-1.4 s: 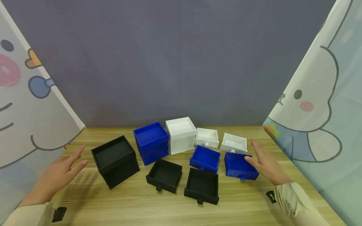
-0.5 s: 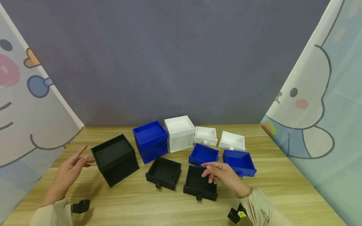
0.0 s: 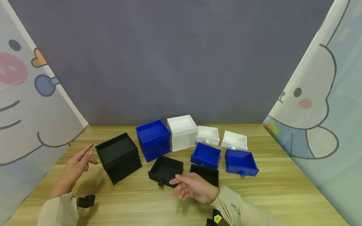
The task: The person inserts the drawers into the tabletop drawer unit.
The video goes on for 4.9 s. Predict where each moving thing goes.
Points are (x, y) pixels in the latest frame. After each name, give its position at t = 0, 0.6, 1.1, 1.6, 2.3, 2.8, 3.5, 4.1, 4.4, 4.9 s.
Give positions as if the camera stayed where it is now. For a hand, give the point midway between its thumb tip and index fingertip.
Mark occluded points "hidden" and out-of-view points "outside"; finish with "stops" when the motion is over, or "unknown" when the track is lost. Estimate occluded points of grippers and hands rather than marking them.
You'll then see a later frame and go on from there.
black plastic drawer: (166, 171) (166, 171) (166, 171) (167, 169) (164, 171) (150, 176) (137, 179) (133, 178) stops
left hand: (86, 149) (89, 149) (96, 150) (96, 151) stops
right hand: (169, 185) (156, 191) (157, 192) (160, 185) (162, 184) (149, 191) (138, 193) (134, 192) (132, 192) (132, 193)

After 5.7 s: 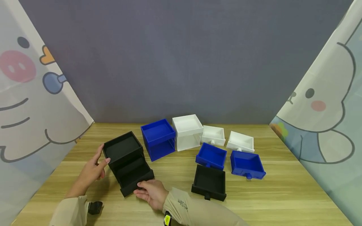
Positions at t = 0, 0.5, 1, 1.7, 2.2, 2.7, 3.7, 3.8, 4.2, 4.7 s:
black plastic drawer: (134, 176) (134, 175) (134, 175) (132, 172) (131, 171) stops
right hand: (134, 190) (135, 189) (135, 189) (134, 184) (131, 181) (131, 178) (128, 175) (128, 175) (131, 178) (150, 190)

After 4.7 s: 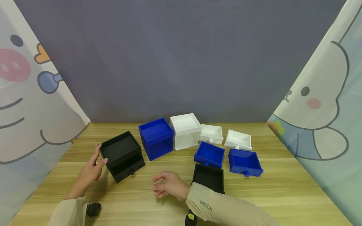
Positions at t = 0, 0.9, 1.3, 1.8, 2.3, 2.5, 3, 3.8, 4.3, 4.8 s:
black plastic drawer: (208, 178) (208, 178) (208, 178) (208, 179) (210, 176) (212, 176) (213, 177) (204, 177) (194, 172) (183, 170)
right hand: (149, 189) (188, 205) (200, 206) (205, 203) (209, 197) (213, 194) (216, 194) (210, 192) (201, 188) (189, 186)

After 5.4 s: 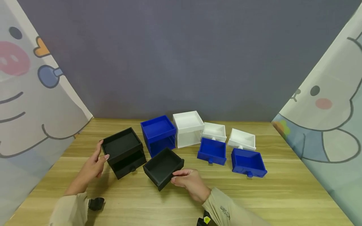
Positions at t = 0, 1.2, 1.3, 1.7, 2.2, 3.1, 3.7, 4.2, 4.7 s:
black plastic drawer: (163, 168) (137, 171) (137, 171) (134, 171) (133, 169) (130, 166) (130, 167) (128, 165) (126, 163)
right hand: (170, 181) (142, 186) (141, 186) (137, 187) (133, 184) (129, 178) (132, 179) (129, 176) (126, 170)

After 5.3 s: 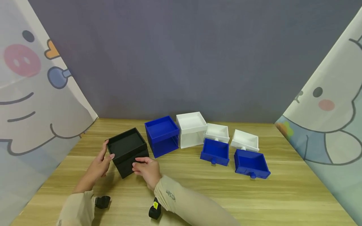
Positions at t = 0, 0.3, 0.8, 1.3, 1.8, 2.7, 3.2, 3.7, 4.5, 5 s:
black plastic drawer: (131, 158) (131, 158) (142, 153) stops
blue plastic drawer: (215, 152) (215, 152) (215, 152) (215, 152) (215, 152) (215, 152) (215, 150) (217, 149) (204, 150) (185, 154)
left hand: (106, 147) (106, 147) (106, 148) (116, 130) (143, 120) (146, 130) stops
right hand: (129, 166) (130, 165) (171, 162) (201, 164) (219, 166) (218, 164) (212, 163) (213, 161) (206, 162) (188, 167)

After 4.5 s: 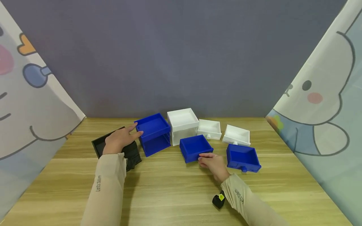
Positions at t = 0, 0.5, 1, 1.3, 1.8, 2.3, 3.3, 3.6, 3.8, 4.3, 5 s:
blue plastic drawer: (196, 148) (177, 153) (166, 155) (163, 154) (160, 154) (161, 153) (159, 151) (159, 151) (159, 151) (158, 149) (157, 147)
right hand: (198, 160) (180, 166) (169, 167) (166, 166) (163, 165) (163, 164) (161, 163) (163, 162) (162, 162) (162, 159) (158, 155)

